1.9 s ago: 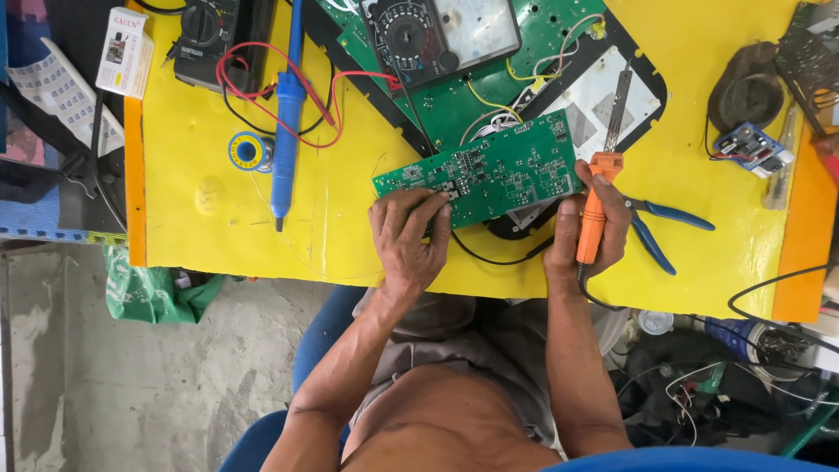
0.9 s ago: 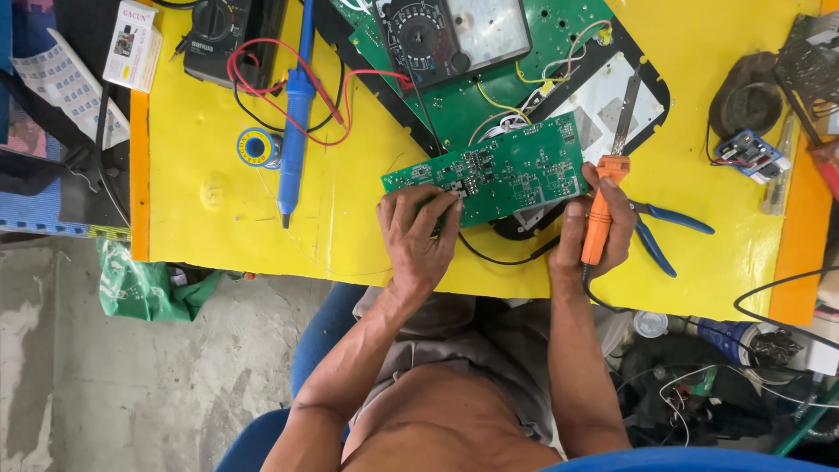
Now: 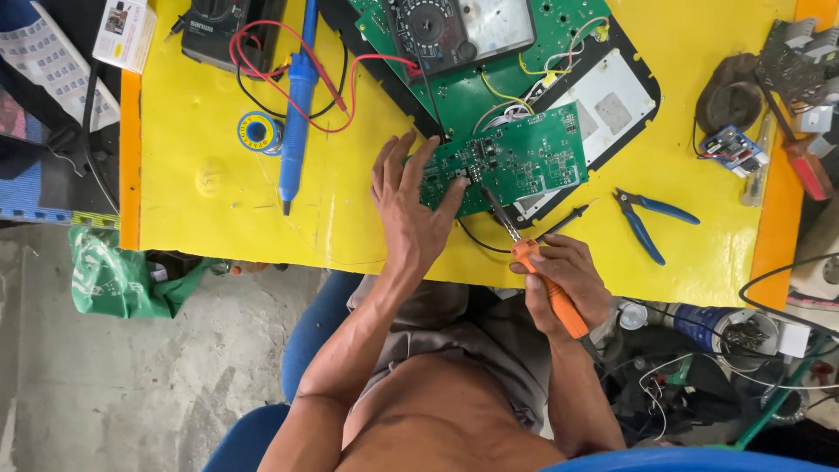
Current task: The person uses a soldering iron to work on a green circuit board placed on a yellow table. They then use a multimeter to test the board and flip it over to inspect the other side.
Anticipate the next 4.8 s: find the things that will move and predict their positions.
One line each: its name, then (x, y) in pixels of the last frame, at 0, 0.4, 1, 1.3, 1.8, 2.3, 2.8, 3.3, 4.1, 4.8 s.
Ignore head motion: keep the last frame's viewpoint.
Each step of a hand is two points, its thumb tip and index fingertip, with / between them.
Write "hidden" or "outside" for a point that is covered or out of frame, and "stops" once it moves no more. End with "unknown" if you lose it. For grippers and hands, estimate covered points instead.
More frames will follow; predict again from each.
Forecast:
orange soldering iron: (532, 262) (529, 260) (527, 259) (529, 260) (528, 260) (534, 260) (536, 260) (557, 267) (571, 250) (541, 259)
left hand: (463, 180)/(436, 139) (467, 179)/(434, 138) (467, 180)/(434, 139) (468, 179)/(435, 139) (469, 178)/(436, 139) (470, 180)/(439, 140) (470, 181)/(442, 142) (438, 188)/(437, 150) (471, 190)/(464, 188) (469, 189)/(464, 186)
right hand: (524, 271)/(530, 256) (522, 270)/(528, 256) (520, 275)/(524, 256) (521, 275)/(525, 258) (523, 273)/(529, 259) (520, 270)/(528, 255) (528, 273)/(531, 255) (547, 278)/(551, 258) (563, 268)/(571, 248) (542, 270)/(541, 253)

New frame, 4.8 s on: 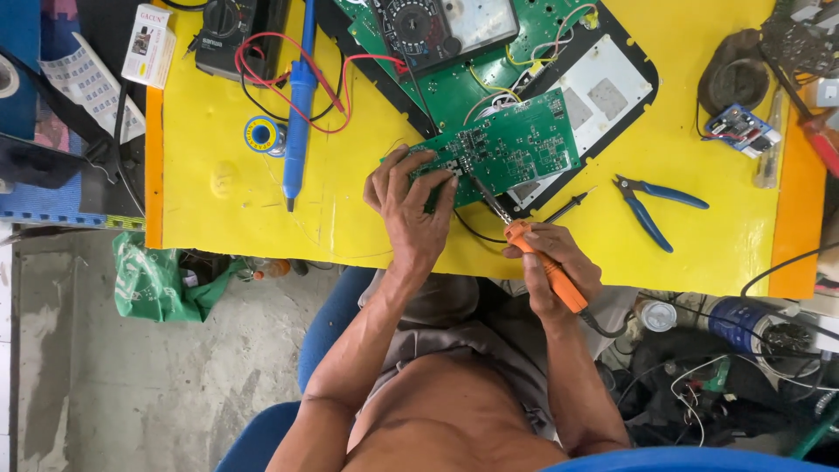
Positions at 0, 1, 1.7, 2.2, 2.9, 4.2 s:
orange soldering iron: (527, 243) (561, 252) (829, 175) (815, 109) stops
red multimeter probe: (324, 83) (324, 83) (324, 83) (324, 83) (324, 83) (385, 189)
black multimeter probe: (564, 210) (564, 210) (564, 210) (564, 210) (546, 239) (406, 274)
left hand: (455, 178)/(450, 175) (449, 222)/(440, 190) (449, 213)/(411, 172) (394, 229)/(375, 202) (312, 110)/(326, 85) (393, 190)/(397, 181)
right hand: (529, 254)/(529, 237) (560, 265)/(561, 248) outside (811, 113)/(838, 95) (534, 254)/(524, 251) (382, 307)/(363, 295)

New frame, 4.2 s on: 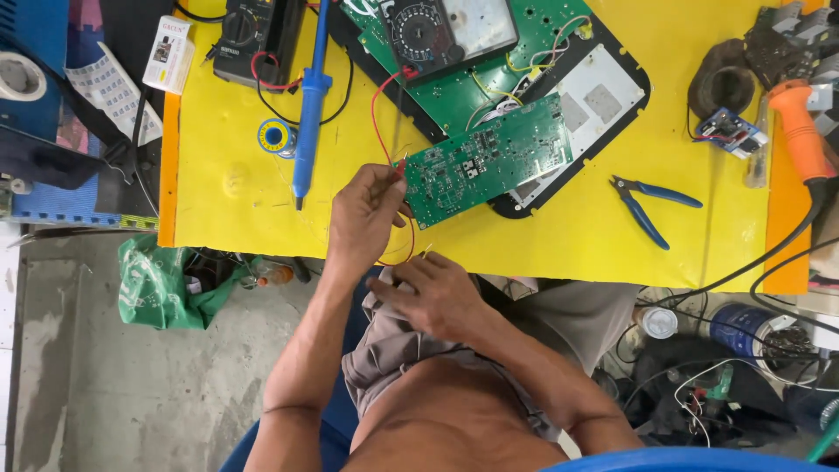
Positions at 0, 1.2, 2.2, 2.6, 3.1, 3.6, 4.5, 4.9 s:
orange soldering iron: (793, 109) (793, 109) (793, 109) (793, 109) (793, 109) (785, 183) (546, 240) (538, 243)
red multimeter probe: (391, 187) (411, 250) (413, 212) (391, 225) (392, 226) (381, 228) (371, 191) (371, 191)
black multimeter probe: (410, 267) (469, 259) (498, 246) (504, 235) (493, 232) stops
left hand: (399, 187)/(403, 178) (436, 259)/(449, 241) (441, 202)/(454, 178) (411, 231)/(412, 219) (390, 222)/(382, 209) (374, 218)/(369, 214) (399, 242)/(395, 246) (395, 258)/(388, 252)
right hand: (388, 297)/(369, 286) (461, 263)/(456, 267) (490, 243)/(486, 224) (506, 240)/(495, 223) (777, 158)/(781, 144) (793, 188)/(775, 197) (551, 248)/(560, 235) (529, 265)/(543, 244)

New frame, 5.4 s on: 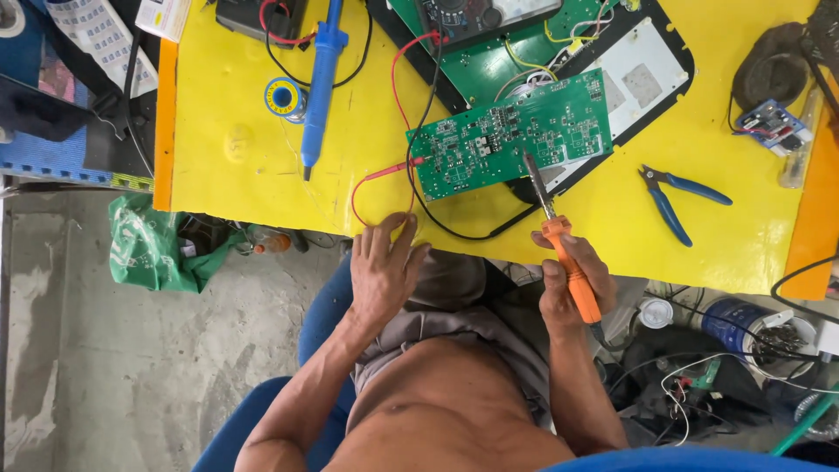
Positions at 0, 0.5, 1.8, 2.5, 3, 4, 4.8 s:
thin solder wire: hidden (428, 253) hidden (475, 169) stops
left hand: (426, 241)/(418, 223) (419, 268)/(423, 266) (450, 230)/(448, 207) (468, 176)/(467, 188) stops
right hand: (552, 263)/(569, 244) (562, 266)/(572, 245) (530, 247)/(550, 237) (555, 242)/(568, 227) (543, 235)/(547, 226) stops

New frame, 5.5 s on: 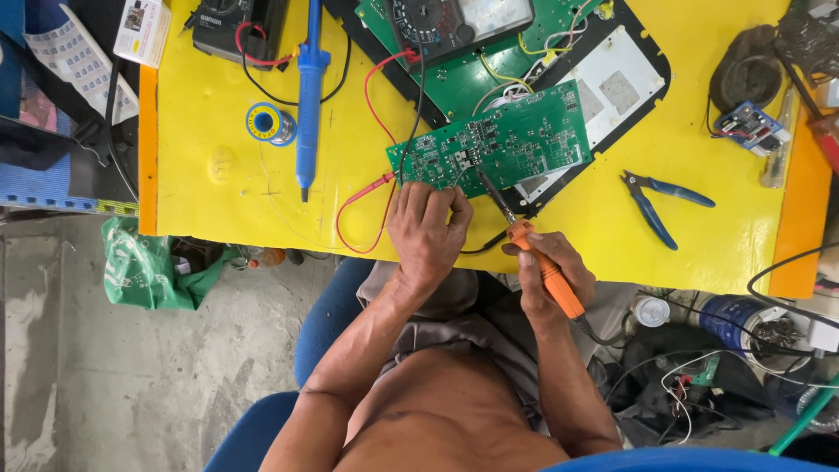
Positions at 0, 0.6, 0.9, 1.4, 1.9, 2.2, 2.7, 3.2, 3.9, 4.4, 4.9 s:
orange soldering iron: (527, 241) (527, 241) (528, 241) (529, 242) (527, 243) (526, 243) (524, 243) (524, 244) (810, 259) outside (830, 108)
red multimeter probe: (371, 186) (371, 186) (371, 186) (371, 186) (371, 186) (371, 186) (371, 186) (371, 186) (371, 186) (371, 186) (351, 173)
thin solder wire: (456, 181) (459, 180) (459, 180) (456, 178) (455, 179) (455, 178) (454, 178) (455, 179) (286, 267) (287, 275) (293, 271)
left hand: (449, 192)/(452, 206) (452, 189)/(455, 207) (452, 187)/(455, 205) (447, 188)/(450, 200) (447, 189)/(449, 197) (448, 187)/(450, 196) (446, 189)/(447, 199) (447, 191)/(448, 199) (392, 246)/(376, 256) (370, 228)/(373, 226) (354, 188)/(344, 167)
right hand: (526, 251)/(529, 239) (522, 249)/(527, 238) (522, 250)/(526, 239) (522, 249)/(527, 239) (518, 251)/(525, 238) (517, 248)/(525, 234) (515, 251)/(525, 237) (515, 249)/(523, 237) (822, 280)/(826, 265) outside (546, 226)/(538, 222)

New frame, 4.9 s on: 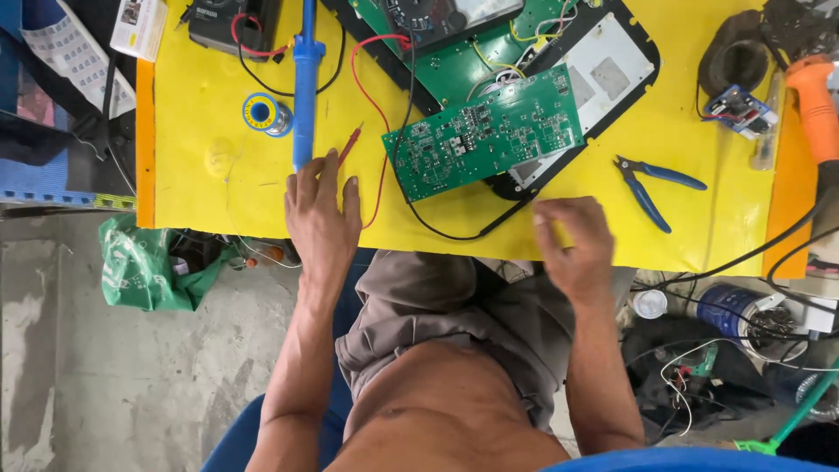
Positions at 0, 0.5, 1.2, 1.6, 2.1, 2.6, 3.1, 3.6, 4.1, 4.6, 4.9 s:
red multimeter probe: (343, 152) (279, 146) (352, 191) (401, 191) (430, 178) (430, 156) (437, 148) stops
black multimeter probe: (507, 214) (557, 233) (549, 219) (548, 218) (546, 193) (519, 164) stops
left hand: (349, 174)/(338, 154) (290, 166)/(231, 128) (368, 208)/(379, 179) (420, 187)/(422, 175) (451, 176)/(448, 159) (457, 154)/(455, 144) stops
right hand: (538, 209)/(531, 205) (547, 245)/(537, 233) (539, 219)/(532, 206) (534, 213)/(530, 205) (529, 192)/(534, 183) (490, 156)/(503, 154) stops

